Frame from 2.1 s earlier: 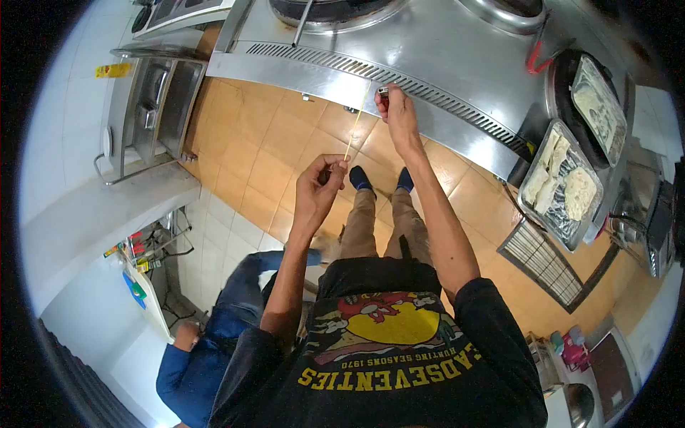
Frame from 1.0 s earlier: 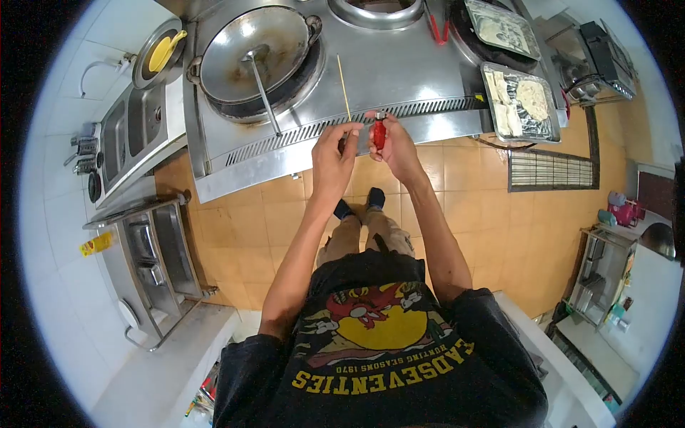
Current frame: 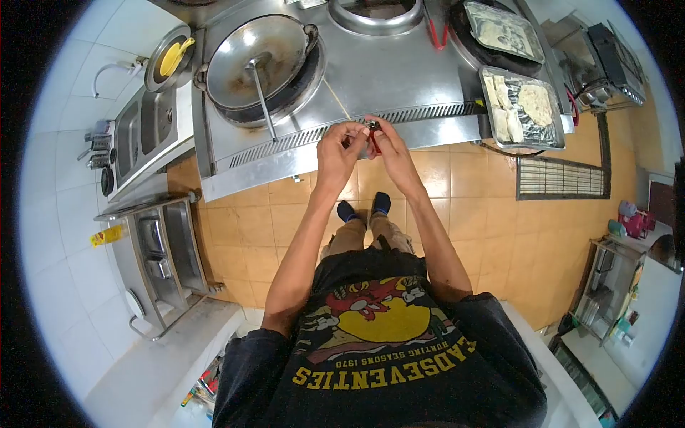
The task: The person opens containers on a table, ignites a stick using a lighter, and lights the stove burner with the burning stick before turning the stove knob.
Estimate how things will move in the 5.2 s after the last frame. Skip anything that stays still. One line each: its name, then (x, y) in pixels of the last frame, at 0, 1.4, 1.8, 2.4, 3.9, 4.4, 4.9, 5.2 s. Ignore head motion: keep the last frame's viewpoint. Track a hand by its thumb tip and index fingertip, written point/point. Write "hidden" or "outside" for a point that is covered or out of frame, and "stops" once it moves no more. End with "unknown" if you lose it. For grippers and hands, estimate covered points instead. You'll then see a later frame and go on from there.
thin wooden skewer: (338, 102) (309, 130) (311, 130) (313, 130) (222, 168) (222, 164) (187, 142) (184, 138)
red lighter: (374, 138) (344, 138) (348, 134) (351, 134) (308, 155) (310, 152) (297, 160) (297, 160)
left hand: (366, 132)/(360, 128) (317, 170)/(321, 164) (320, 170)/(323, 164) (321, 171)/(326, 164) (246, 206)/(247, 198) (242, 201)/(244, 193) (216, 169)/(218, 159) (209, 158)/(212, 149)
right hand: (378, 133)/(365, 123) (350, 120)/(340, 138) (354, 119)/(343, 137) (357, 118)/(348, 135) (312, 159)/(308, 148) (314, 153)/(314, 143) (243, 183)/(243, 170) (242, 194)/(237, 189)

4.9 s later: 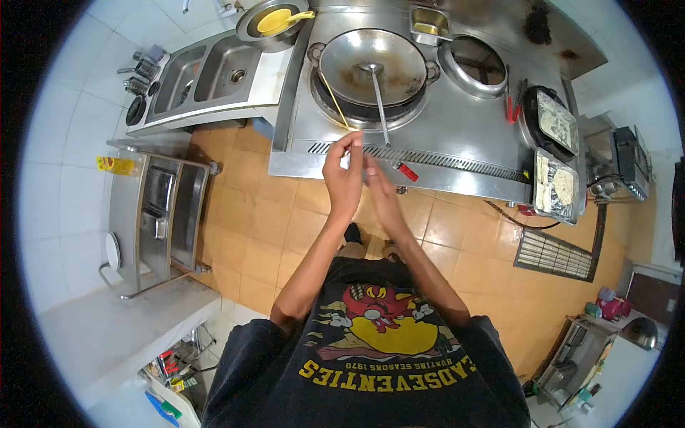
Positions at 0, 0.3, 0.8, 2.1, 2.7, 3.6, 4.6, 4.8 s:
thin wooden skewer: (336, 104) (328, 98) (334, 101) (264, 134) (259, 117) (283, 174) (318, 179) (315, 180)
red lighter: (407, 171) (407, 171) (407, 171) (328, 193) (314, 194) (352, 183) stops
left hand: (359, 144)/(359, 136) (348, 131)/(351, 125) (351, 125)/(352, 117) (295, 147)/(293, 142) (289, 143)/(288, 136) (314, 204)/(312, 196) (347, 214)/(346, 206) (344, 214)/(343, 206)
right hand: (373, 170)/(363, 159) (356, 180)/(341, 174) (361, 179)/(347, 172) (332, 199)/(325, 184) (319, 199)/(318, 196) (343, 164)/(352, 188) (351, 160)/(355, 187) (352, 157)/(355, 186)

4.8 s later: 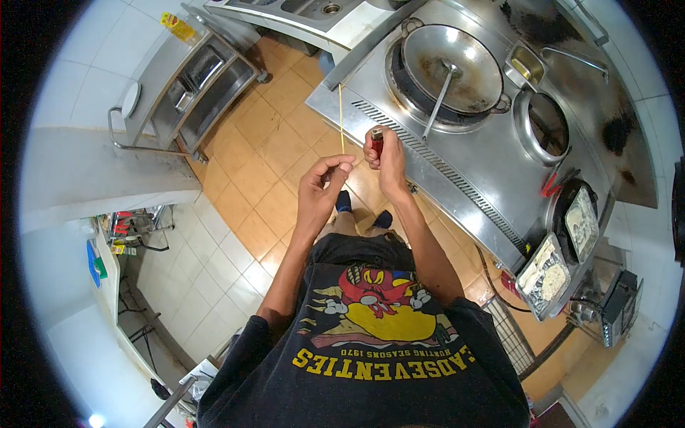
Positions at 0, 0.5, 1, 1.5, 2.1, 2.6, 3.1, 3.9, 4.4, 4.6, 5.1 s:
thin wooden skewer: (341, 122) (321, 110) (324, 112) (330, 105) (321, 107) (325, 111) (325, 116) (314, 117) (292, 106) (288, 93) (254, 83)
red lighter: (378, 144) (362, 150) (355, 151) (364, 149) (376, 144) (383, 142) (386, 143) (389, 138) (361, 126) (346, 118) (346, 110)
left hand: (349, 166)/(352, 160) (351, 155)/(348, 146) (346, 154)/(343, 149) (358, 148)/(354, 142) (346, 146)/(341, 143) (346, 150)/(343, 148) (346, 155)/(341, 152) (337, 153)/(337, 149) (306, 145)/(307, 138) (286, 134)/(289, 126) (258, 118)/(262, 111)
right hand: (387, 124)/(374, 150) (373, 127)/(357, 158) (364, 132)/(354, 161) (375, 125)/(362, 157) (383, 127)/(373, 153) (391, 124)/(381, 149) (393, 125)/(381, 148) (383, 147)/(380, 130) (361, 131)/(362, 123) (346, 121)/(346, 114) (347, 115)/(348, 109)

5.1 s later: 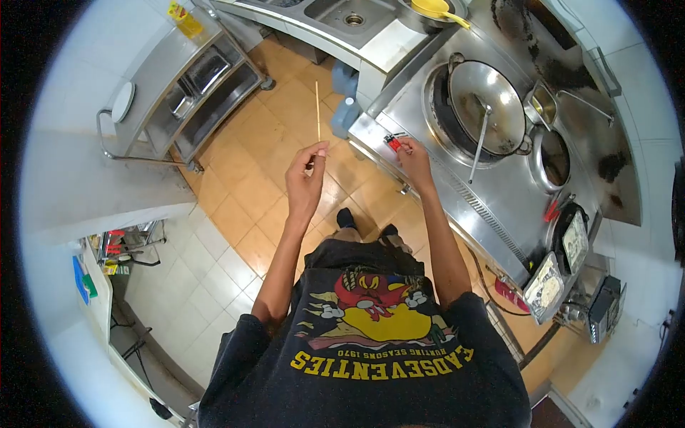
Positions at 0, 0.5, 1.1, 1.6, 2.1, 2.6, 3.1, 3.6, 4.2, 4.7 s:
thin wooden skewer: (318, 112) (321, 126) (330, 78) (311, 102) (307, 165) (287, 209) (261, 201) (260, 182) (371, 175) (443, 214)
red lighter: (394, 143) (393, 151) (396, 151) (396, 151) (396, 151) (393, 147) (391, 162) (370, 188) (458, 212) (509, 228)
left hand: (325, 155)/(325, 146) (327, 165)/(327, 158) (339, 106)/(346, 96) (321, 124)/(327, 115) (329, 190)/(324, 176) (315, 233)/(309, 218) (283, 229)/(282, 215) (277, 215)/(280, 201) (382, 215)/(382, 200) (452, 247)/(446, 231)
right hand: (396, 150)/(395, 143) (399, 148)/(401, 144) (356, 143)/(335, 137) (349, 193)/(338, 169) (403, 174)/(400, 167) (391, 153)/(398, 143) (396, 159)/(386, 158) (379, 186)/(365, 179) (459, 206)/(445, 196) (512, 218)/(498, 225)

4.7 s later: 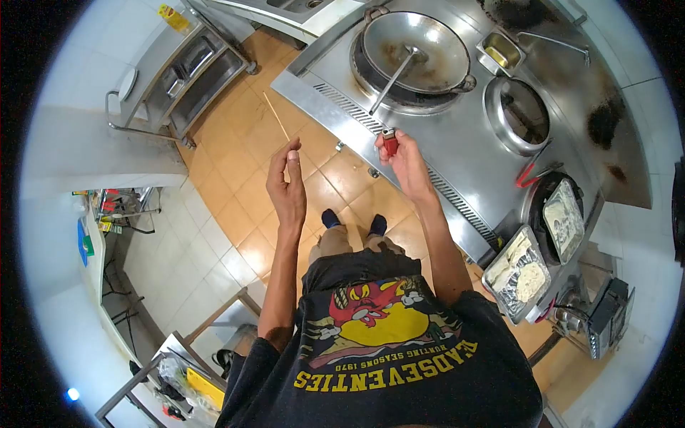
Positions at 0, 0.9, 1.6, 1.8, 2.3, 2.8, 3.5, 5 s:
thin wooden skewer: (277, 118) (321, 122) (321, 120) (322, 118) (324, 117) (325, 116) (327, 118) (333, 120)
red lighter: (390, 142) (436, 162) (436, 154) (436, 153) (439, 153) stops
left hand: (293, 154)/(296, 142) (332, 162)/(333, 149) (335, 159)/(335, 146) (335, 158)/(335, 145) (338, 156)/(337, 143) (338, 156)/(338, 143) (340, 157)/(340, 145) (347, 158)/(348, 147)
right hand: (398, 133)/(380, 143) (444, 144)/(429, 161) (444, 140)/(432, 154) (445, 140)/(432, 154) (443, 139)/(432, 153) (447, 141)/(435, 155) stops

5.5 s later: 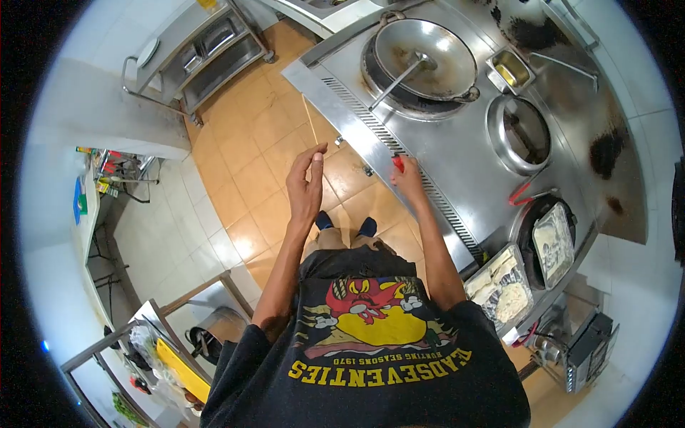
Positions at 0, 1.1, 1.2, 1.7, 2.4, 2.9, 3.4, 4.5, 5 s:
thin wooden skewer: (310, 121) (232, 123) (228, 122) (198, 171) (164, 256) (155, 315) hidden hidden hidden
red lighter: (398, 163) (371, 142) stops
left hand: (320, 155)/(324, 148) (238, 158)/(242, 149) (233, 158)/(237, 150) (214, 201)/(215, 195) (185, 272)/(184, 268) (172, 323)/(172, 320) (173, 339)/(172, 340) (144, 330)/(147, 317) (129, 304)/(131, 292)
right hand: (393, 167)/(395, 159) (377, 146)/(384, 142) (371, 148)/(376, 145) (261, 160)/(265, 160) (210, 236)/(214, 235) (169, 297)/(173, 296) (164, 327)/(166, 326) (145, 320)/(142, 308) (143, 323)/(145, 313)

